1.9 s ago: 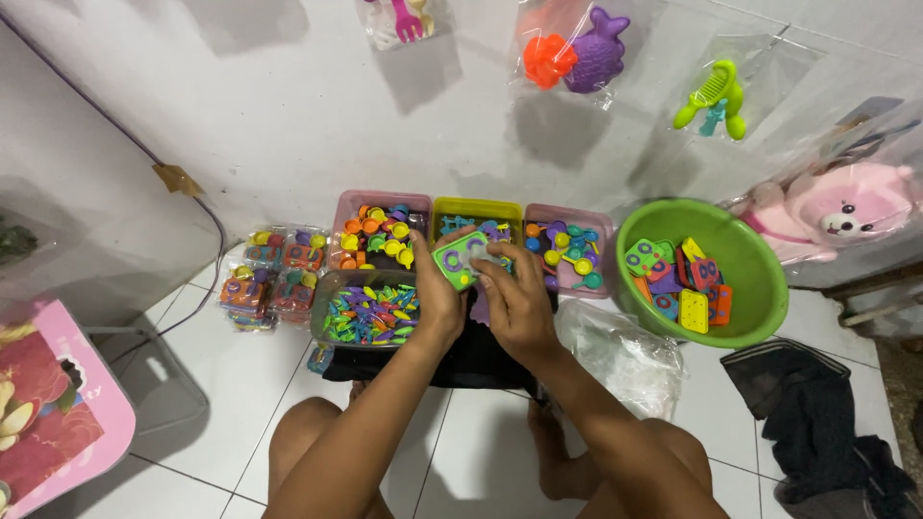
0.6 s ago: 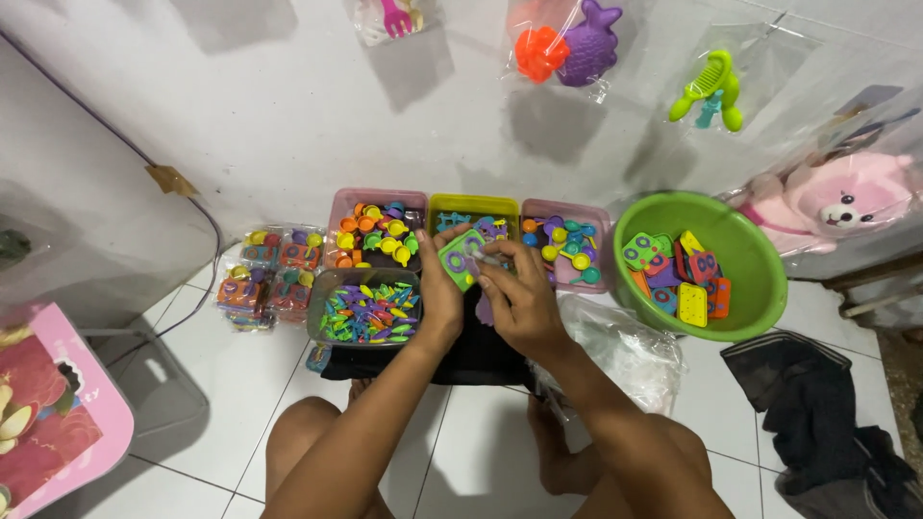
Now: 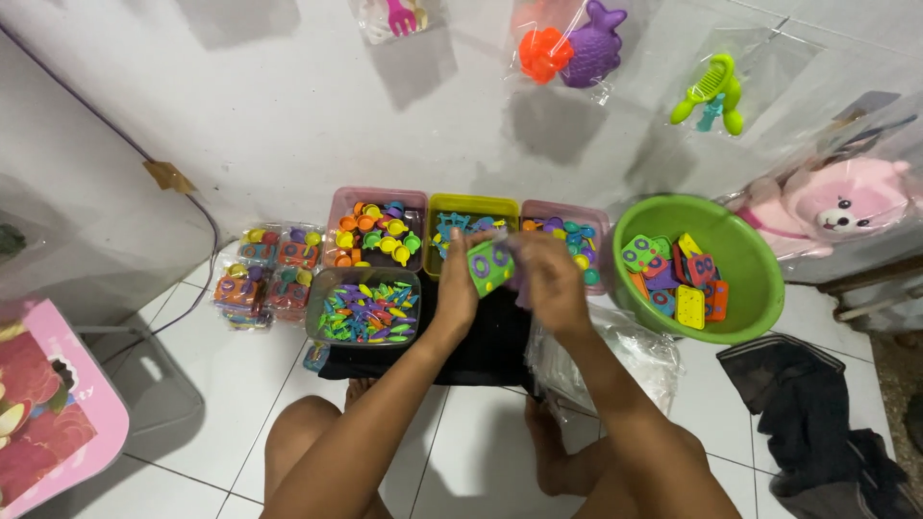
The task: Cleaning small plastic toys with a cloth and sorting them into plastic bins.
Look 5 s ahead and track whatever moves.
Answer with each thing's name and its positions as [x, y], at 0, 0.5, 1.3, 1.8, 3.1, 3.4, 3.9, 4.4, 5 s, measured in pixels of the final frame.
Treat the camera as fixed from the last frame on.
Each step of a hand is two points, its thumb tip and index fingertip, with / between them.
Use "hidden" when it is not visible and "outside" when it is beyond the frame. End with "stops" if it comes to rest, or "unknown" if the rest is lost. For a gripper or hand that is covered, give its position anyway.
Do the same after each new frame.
green toy stove: [490, 265] [470, 256] [453, 255] [486, 267] [492, 313] [489, 323] [483, 322] stops
purple and white cloth: [519, 274] [493, 265] [484, 266] [494, 234] [609, 239] [562, 257] [496, 269] [419, 246] [428, 245]
left hand: [448, 230]/[493, 235] [423, 232]/[470, 221] [401, 228]/[451, 223] [443, 221]/[495, 255] [481, 284]/[484, 298] [477, 307]/[471, 303] [491, 301]/[495, 292] [430, 314]/[433, 302] [346, 346]/[349, 329]
right hand: [524, 249]/[513, 248] [499, 263]/[484, 246] [495, 274]/[484, 248] [509, 261]/[497, 237] [633, 219]/[619, 220] [599, 230]/[583, 237] [568, 231]/[554, 231] [583, 219]/[581, 219] [560, 258]/[555, 250]

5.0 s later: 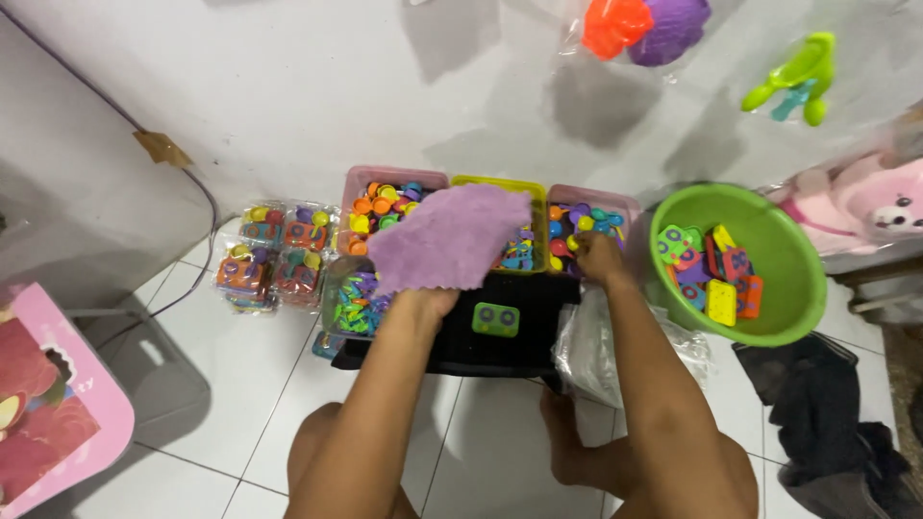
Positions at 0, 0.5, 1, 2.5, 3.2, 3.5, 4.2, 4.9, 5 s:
purple and white cloth: [448, 236] [459, 240] [481, 257] [526, 250] [527, 243] [536, 243] [529, 230] stops
yellow toy frying pan: hidden [573, 243] [547, 216] [546, 231] hidden hidden hidden hidden hidden
left hand: [360, 345]/[362, 327] [354, 356]/[355, 335] [470, 282]/[464, 260] [535, 246]/[538, 217] [520, 228]/[530, 205] [524, 234]/[540, 214] [517, 229]/[525, 205] [514, 229]/[526, 215] [513, 228]/[525, 214]
right hand: [581, 249]/[575, 240] [566, 253]/[577, 240] [553, 235]/[550, 227] [562, 229]/[560, 218] [554, 244]/[549, 232] [564, 241]/[563, 228] [539, 267]/[541, 253] [538, 269]/[540, 251] [549, 258]/[545, 246]

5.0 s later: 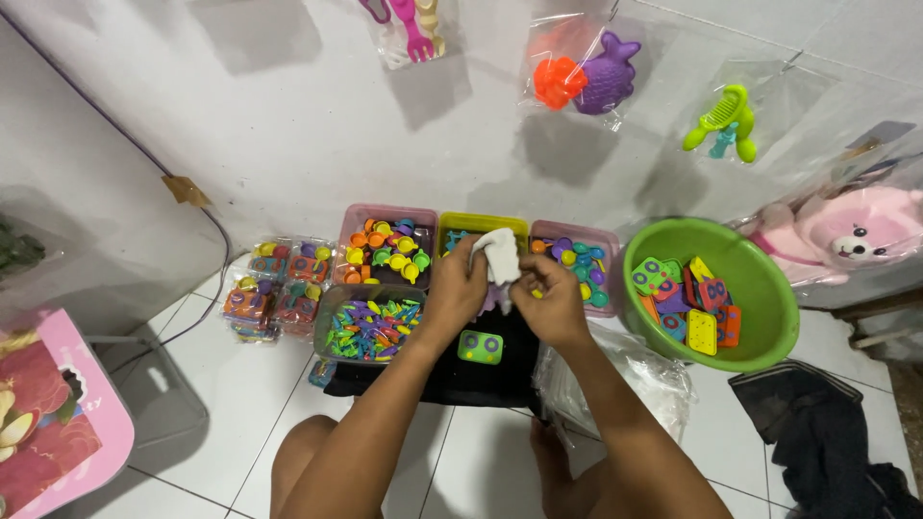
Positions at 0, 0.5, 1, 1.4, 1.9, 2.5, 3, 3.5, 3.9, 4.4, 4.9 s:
purple and white cloth: [498, 264] [514, 300] [501, 266] [505, 272] [508, 267] [502, 272] [499, 271] [496, 269] [501, 270] [495, 256] [526, 281]
yellow toy frying pan: hidden hidden hidden hidden hidden hidden hidden [505, 249] [517, 255] [533, 261] [549, 268]
left hand: [480, 256]/[492, 245] [501, 284]/[503, 284] [489, 256]/[506, 243] [488, 255]/[496, 244] [503, 256]/[499, 238] [488, 260]/[502, 244] [498, 262]/[504, 241] [497, 264]/[503, 245] [503, 265]/[506, 242] [498, 262]/[508, 257] [514, 301]/[515, 313]
right hand: [519, 285]/[514, 273] [522, 279]/[515, 270] [515, 290]/[514, 278] [530, 282]/[528, 271] [532, 287]/[525, 274] [527, 290]/[524, 281] [520, 290]/[516, 279] [523, 290]/[519, 278] [518, 288]/[516, 277] [519, 280]/[514, 272] [555, 254]/[553, 252]

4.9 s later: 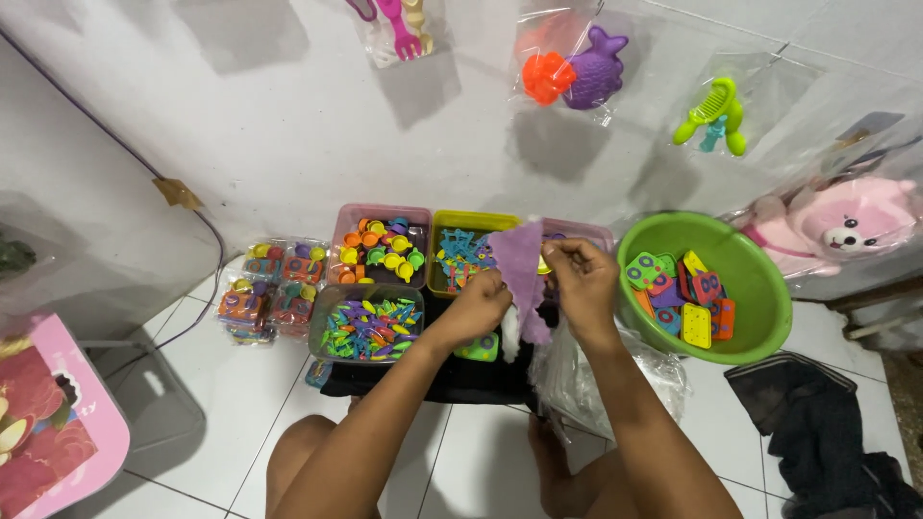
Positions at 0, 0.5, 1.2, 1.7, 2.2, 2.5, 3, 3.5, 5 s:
purple and white cloth: [521, 277] [506, 283] [494, 266] [519, 300] [508, 315] [509, 293] [498, 264] [492, 271] [501, 305]
yellow toy frying pan: [544, 264] [520, 263] [530, 269] [527, 264] [519, 246] [527, 246] [539, 253] [503, 261] hidden
left hand: [509, 297]/[510, 309] [500, 257]/[519, 256] [494, 258]/[505, 275] [491, 272]/[503, 266] [511, 273]/[512, 275] [515, 270]/[509, 267] [470, 241]/[485, 232] [490, 253]/[488, 242] [502, 274]/[508, 251]
right hand: [549, 249]/[548, 247] [521, 260]/[525, 253] [534, 262]/[534, 254] [530, 253]/[534, 245] [530, 252]/[535, 236] [528, 264]/[533, 253] [543, 255]/[551, 246] [501, 280]/[508, 257] [517, 273]/[520, 261]

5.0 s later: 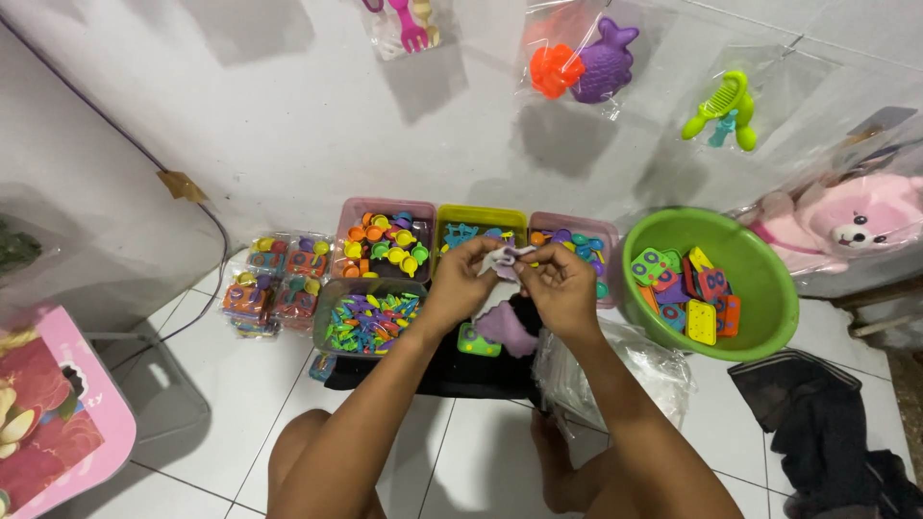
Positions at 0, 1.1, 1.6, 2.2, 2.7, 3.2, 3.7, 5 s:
purple and white cloth: [503, 300] [495, 304] [490, 302] [505, 280] [500, 281] [507, 263] [438, 231] [368, 237]
yellow toy frying pan: hidden hidden [537, 264] [530, 277] [520, 276] [512, 275] [505, 274] [497, 316]
left hand: [505, 269]/[510, 246] [506, 267]/[516, 259] [508, 262]/[507, 269] [489, 278]/[505, 264] [501, 273]/[506, 248] [486, 263]/[512, 235] [331, 211]/[383, 200] [326, 214]/[346, 209]
right hand: [519, 269]/[522, 257] [525, 271]/[524, 259] [532, 270]/[533, 257] [528, 283]/[517, 277] [525, 268]/[521, 262] [523, 266]/[520, 258] [522, 276]/[514, 271] [466, 251]/[460, 249]

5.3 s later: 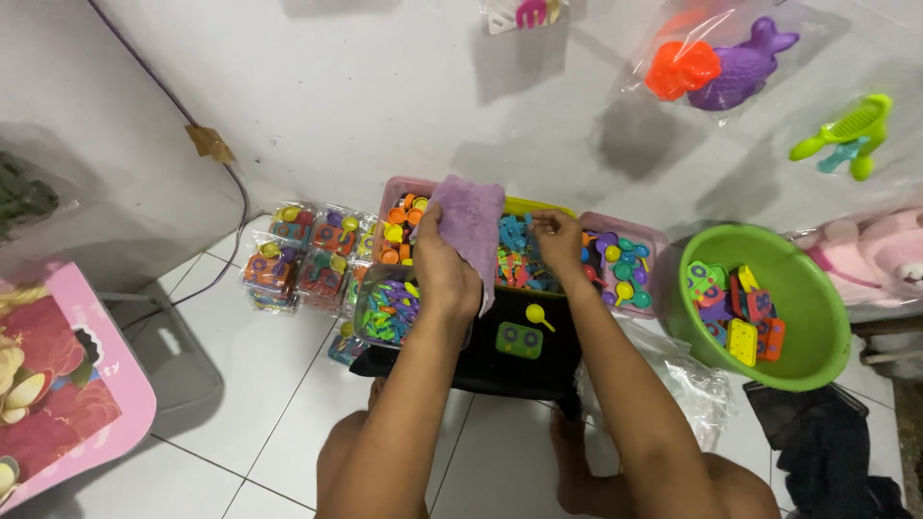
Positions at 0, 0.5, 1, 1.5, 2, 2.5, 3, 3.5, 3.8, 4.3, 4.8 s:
purple and white cloth: [469, 231] [536, 247] [572, 271] [588, 265] [591, 279] [589, 293] [584, 289] [584, 276] [572, 284] stops
blue toy utensil set: [534, 231] [569, 222] [600, 274] [600, 284] [603, 285] [598, 301] [588, 301] [586, 291] [590, 270] [607, 282] [605, 286]
left hand: [433, 196]/[446, 195] [528, 200]/[540, 198] [606, 261]/[589, 264] [565, 218]/[598, 240] [579, 243]/[600, 247] [602, 269]/[597, 266] [596, 274]/[586, 259] [587, 250]/[582, 247] [564, 240]/[574, 238] [602, 277]/[590, 263] [593, 276]/[585, 261]
right hand: [532, 226]/[532, 215] [599, 234]/[611, 224] [613, 248]/[618, 238] [621, 261]/[626, 253] [626, 263]/[632, 255] [620, 267]/[622, 260] [614, 271]/[615, 264] [610, 272]/[611, 252] [614, 266]/[621, 243] [613, 274]/[618, 254] [621, 272]/[623, 256]

